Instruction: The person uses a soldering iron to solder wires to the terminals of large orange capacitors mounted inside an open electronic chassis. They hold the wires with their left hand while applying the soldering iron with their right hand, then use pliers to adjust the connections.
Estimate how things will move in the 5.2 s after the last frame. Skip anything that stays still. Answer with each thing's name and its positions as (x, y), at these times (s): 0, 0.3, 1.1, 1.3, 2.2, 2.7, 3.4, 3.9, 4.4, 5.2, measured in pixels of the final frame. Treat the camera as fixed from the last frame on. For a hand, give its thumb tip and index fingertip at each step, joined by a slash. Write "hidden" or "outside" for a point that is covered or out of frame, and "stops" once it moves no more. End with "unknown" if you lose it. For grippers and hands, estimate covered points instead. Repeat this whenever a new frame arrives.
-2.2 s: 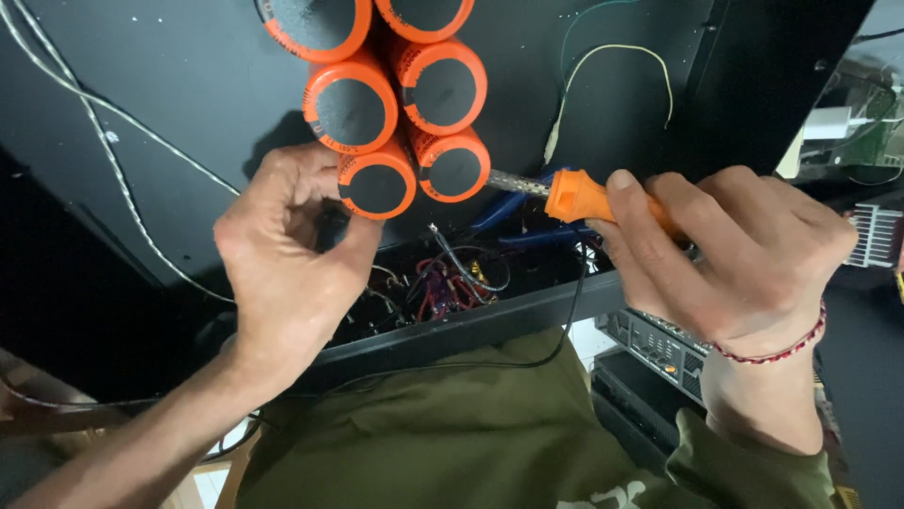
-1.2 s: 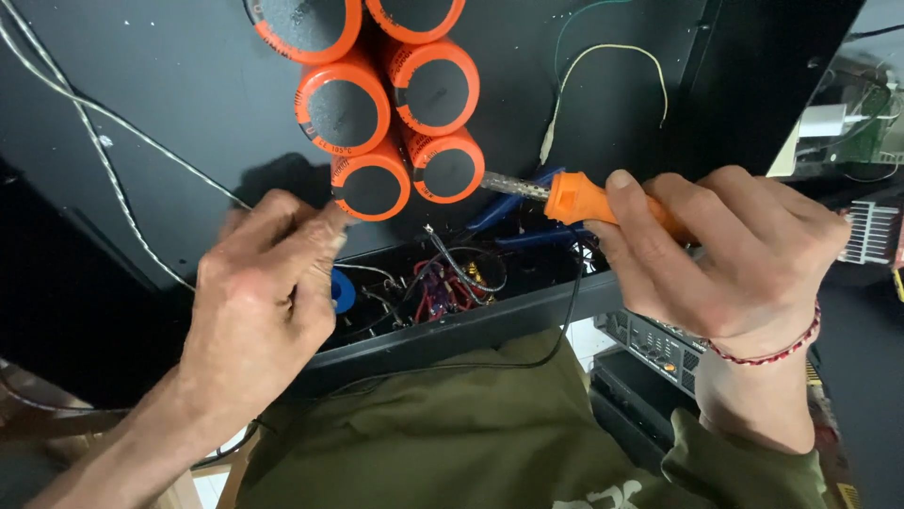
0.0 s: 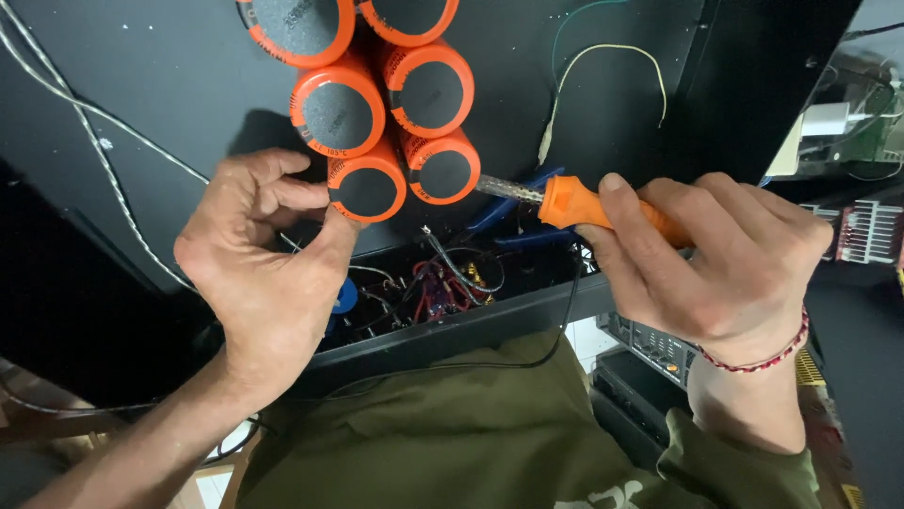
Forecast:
orange-handled soldering iron: (569, 204) (568, 203) (569, 201) (568, 202) (570, 200) (613, 203) (677, 204) (674, 202) (678, 202) (631, 207)
black wire with tinned tip: (455, 270) (455, 270) (455, 270) (455, 270) (455, 270) (455, 270) (468, 266) (509, 289) (452, 248) (365, 257)
black wire with tinned tip: hidden hidden hidden hidden hidden (230, 246) (235, 208) stops
left hand: (360, 185)/(319, 199) (360, 183)/(321, 200) (369, 178)/(336, 166) (373, 180)/(337, 172) (373, 177)/(332, 167) (252, 217)/(203, 178) (491, 289)/(497, 289) (514, 301)/(510, 304) (445, 266)/(455, 262) (395, 245)/(380, 221)
right hand: (585, 219)/(602, 190) (584, 220)/(601, 188) (584, 218)/(602, 185) (585, 216)/(602, 185) (585, 216)/(603, 183) (642, 221)/(654, 192) (697, 221)/(723, 197) (695, 212)/(713, 194) (694, 220)/(717, 196) (647, 216)/(667, 192)

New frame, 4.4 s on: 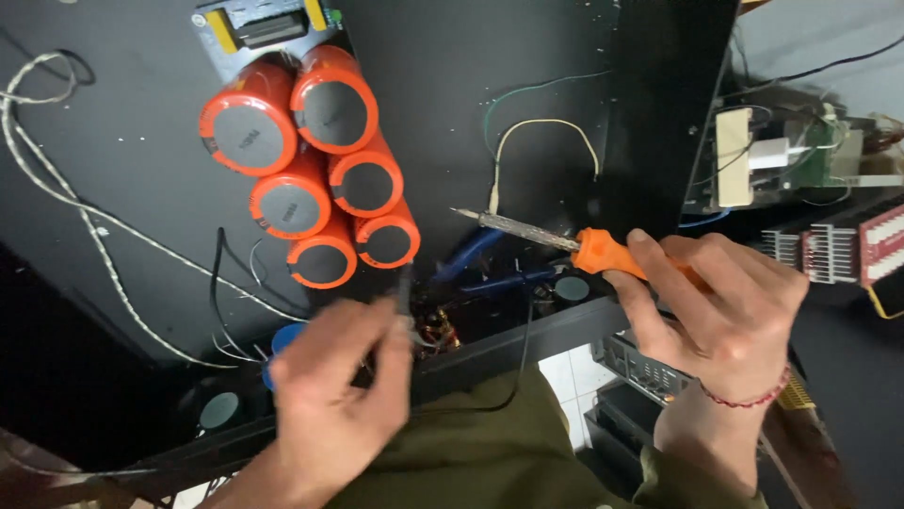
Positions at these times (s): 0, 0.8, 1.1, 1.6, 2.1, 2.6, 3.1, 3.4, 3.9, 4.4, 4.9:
orange-handled soldering iron: (599, 252) (561, 257) (548, 254) (531, 248) (541, 248) (540, 248) (537, 245) (525, 245) (519, 243) (527, 241) (528, 246)
black wire with tinned tip: (404, 304) (328, 316) (339, 318) (358, 322) (377, 325) (333, 342) (338, 312) (350, 309) (348, 306) (375, 308) (385, 327)
left hand: (394, 322)/(403, 318) (353, 305)/(339, 285) (297, 293)/(348, 256) (314, 269)/(352, 276) (338, 290)/(368, 285) (357, 317)/(349, 301) (353, 288)/(339, 275) (364, 308)/(341, 264) (364, 301)/(334, 266) (351, 285)/(347, 280) (372, 299)/(353, 293)
right hand: (613, 267)/(630, 245) (575, 264)/(589, 242) (564, 265)/(572, 237) (542, 257)/(559, 234) (554, 260)/(567, 236) (556, 258)/(568, 236) (550, 255)/(566, 232) (541, 257)/(553, 233) (532, 254)/(549, 229) (544, 252)/(560, 229) (538, 261)/(556, 232)

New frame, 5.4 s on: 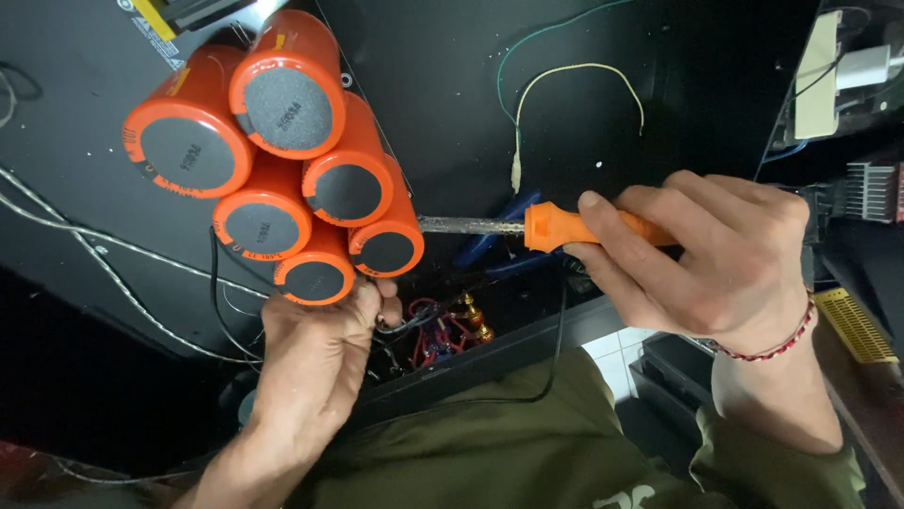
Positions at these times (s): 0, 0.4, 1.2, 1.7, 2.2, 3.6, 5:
black wire with tinned tip: (393, 328) (406, 319) (405, 315) (408, 316) (406, 318) (401, 322) (399, 320)
left hand: (383, 285)/(376, 272) (399, 290)/(369, 249) (392, 287)/(345, 257) (388, 308)/(357, 263) (390, 307)/(358, 279) (373, 324)/(356, 297) (370, 320)/(355, 298)
right hand: (568, 236)/(587, 210) (564, 237)/(584, 205) (556, 240)/(569, 204) (561, 240)/(572, 210) (549, 243)/(569, 211) (553, 243)/(574, 220) (544, 253)/(576, 222)

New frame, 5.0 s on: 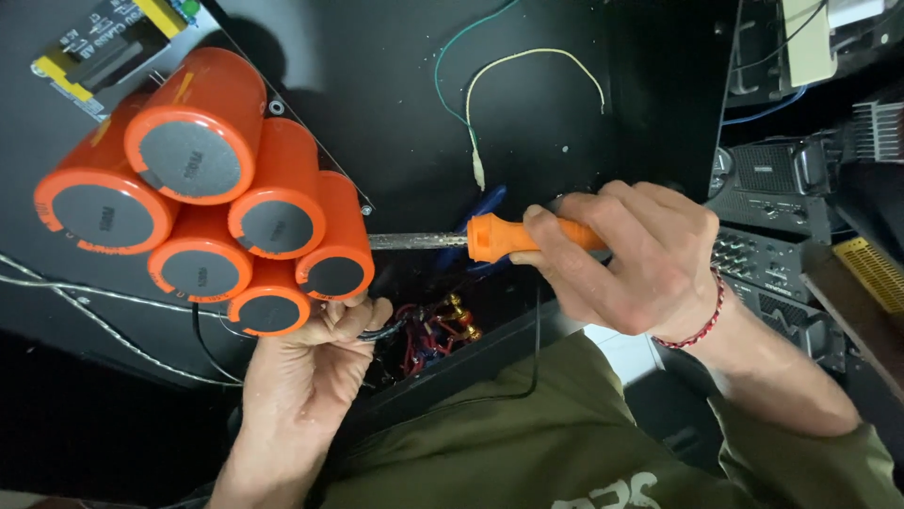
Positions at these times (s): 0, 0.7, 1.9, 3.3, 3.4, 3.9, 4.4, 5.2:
orange-handled soldering iron: (494, 238) (497, 233) (497, 238) (495, 234) (496, 234) (499, 231) (520, 228) outside
black wire with tinned tip: (374, 334) (375, 331) (374, 327) (392, 314) stops
left hand: (346, 337)/(327, 317) (357, 321)/(324, 311) (346, 325)/(316, 304) (363, 278)/(309, 250) (359, 274)/(299, 234) (368, 299)/(310, 259) (358, 320)/(331, 283) (367, 309)/(321, 279)
right hand: (501, 253)/(528, 218) (532, 211)/(535, 216) (532, 222)/(530, 219) (529, 226)/(519, 208) (538, 221)/(525, 210) (550, 207)/(533, 207) (573, 204)/(550, 207) (900, 140)/(895, 105)

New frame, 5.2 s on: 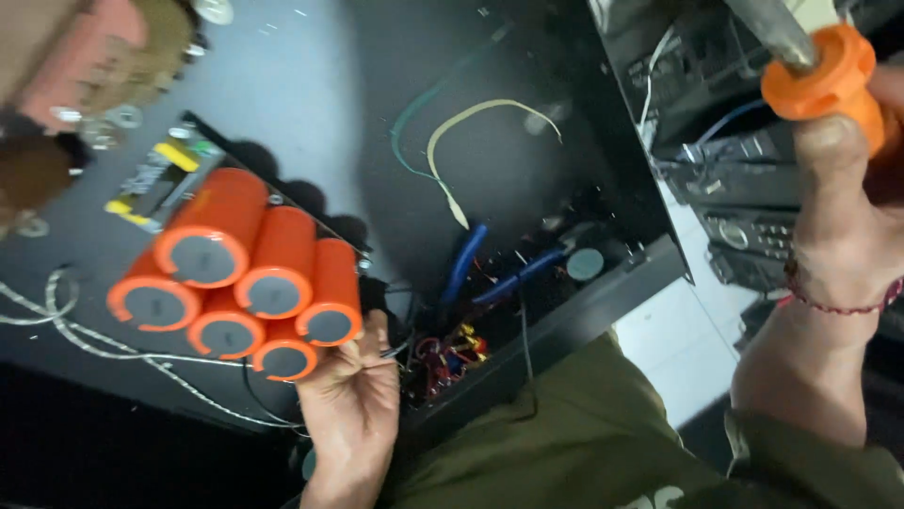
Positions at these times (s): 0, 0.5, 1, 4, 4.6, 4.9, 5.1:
orange-handled soldering iron: (825, 82) (824, 70) (840, 36) hidden hidden hidden hidden
black wire with tinned tip: (393, 351) (396, 355) (400, 352) (360, 369) stops
left hand: (371, 349)/(329, 328) (360, 328)/(304, 292) (368, 330)/(305, 295) (344, 387)/(346, 354) (271, 372)/(273, 371) (301, 400)/(305, 360) (313, 428)/(326, 393)
right hand: (823, 129)/(829, 91) (818, 119)/(848, 70) (829, 87)/(857, 53) (572, 299)/(520, 254) (395, 353)/(401, 347) (362, 370)/(365, 337) (343, 385)/(349, 348)

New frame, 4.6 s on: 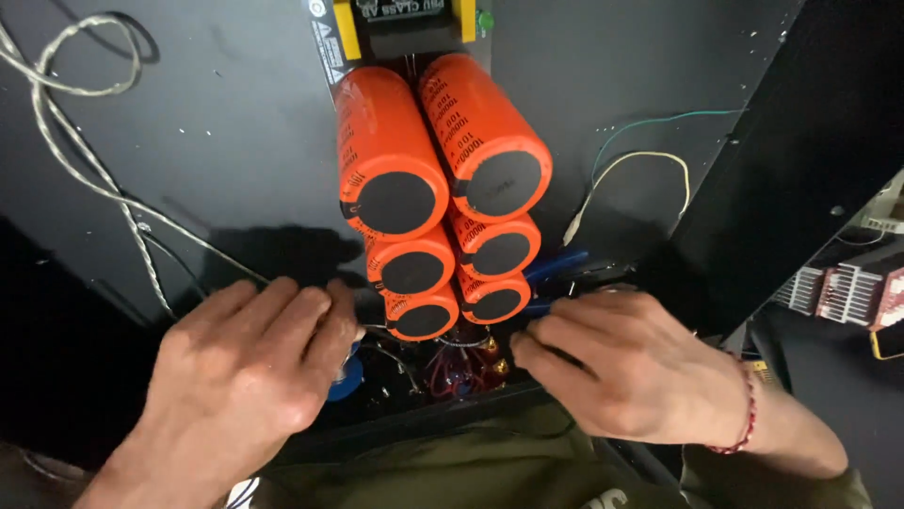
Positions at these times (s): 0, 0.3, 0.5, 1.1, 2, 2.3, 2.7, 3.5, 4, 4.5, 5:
left hand: (336, 300)/(334, 299) (328, 339)/(358, 298) (313, 373)/(350, 340) (398, 357)/(398, 336) (434, 291)/(403, 330) (409, 291)/(408, 311) (397, 305)/(403, 328) (373, 289)/(356, 336) (395, 374)/(398, 333) (368, 299)/(313, 318) (327, 266)/(314, 271)
right hand: (528, 347)/(525, 341) (488, 351)/(504, 318) (468, 361)/(485, 323) (478, 293)/(485, 316) (489, 307)/(474, 308) (457, 281)/(464, 303) (463, 276)/(466, 302) (475, 282)/(484, 310) (471, 296)/(474, 311) (475, 322)/(488, 331) (445, 339)/(444, 307)

